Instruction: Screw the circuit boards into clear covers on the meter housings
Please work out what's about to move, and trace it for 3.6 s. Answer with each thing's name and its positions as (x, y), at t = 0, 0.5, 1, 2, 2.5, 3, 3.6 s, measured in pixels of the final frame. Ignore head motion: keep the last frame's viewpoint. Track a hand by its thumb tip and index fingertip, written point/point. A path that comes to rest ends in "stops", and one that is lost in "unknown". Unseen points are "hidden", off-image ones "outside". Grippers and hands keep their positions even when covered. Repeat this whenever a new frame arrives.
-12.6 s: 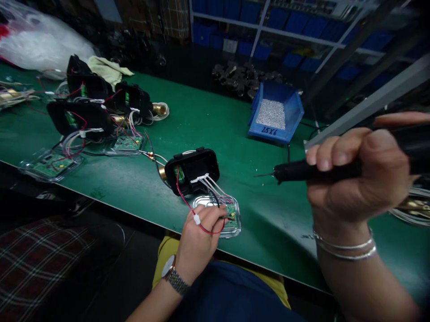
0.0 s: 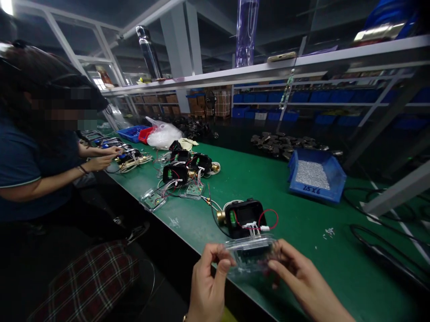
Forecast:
black electric screwdriver: (398, 271) (398, 271) (398, 271) hidden hidden (316, 239) (300, 231)
clear plastic cover: (251, 256) (250, 251) (250, 247) (265, 273) stops
green circuit board: (252, 256) (251, 251) (253, 243) (268, 269) (268, 268) (262, 268) (260, 269)
left hand: (226, 258)/(229, 256) (194, 249)/(199, 241) (220, 255)/(219, 246) (256, 285)/(248, 258) (260, 277)/(255, 259) stops
right hand: (266, 259)/(263, 260) (270, 248)/(265, 244) (271, 247)/(263, 248) unknown

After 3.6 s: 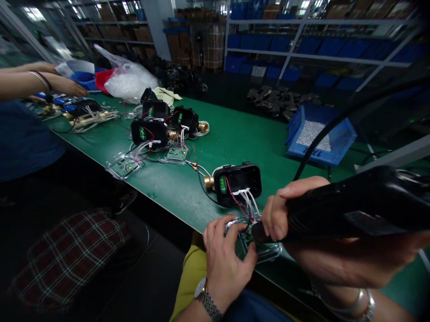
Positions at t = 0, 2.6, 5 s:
black electric screwdriver: (343, 210) (367, 256) outside
left hand: (250, 241)/(247, 228) (249, 243)/(247, 227) (225, 215)/(226, 214)
right hand: outside/(287, 197) (398, 265)/(315, 222) unknown

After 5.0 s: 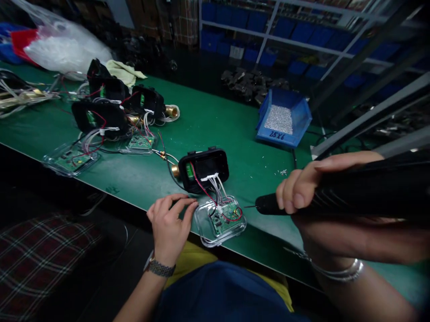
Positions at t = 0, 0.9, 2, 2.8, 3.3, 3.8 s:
black electric screwdriver: (353, 191) (344, 190) (349, 192) (326, 218) stops
clear plastic cover: (220, 220) (227, 216) (220, 222) (232, 219) (238, 220) (232, 219)
green circuit board: (224, 216) (229, 211) hidden (232, 217) (242, 215) (216, 209)
left hand: (194, 204)/(194, 203) (230, 227)/(233, 227) (276, 198)/(275, 203) (239, 227)/(226, 215) (246, 217)/(247, 216) (212, 203)/(208, 208)

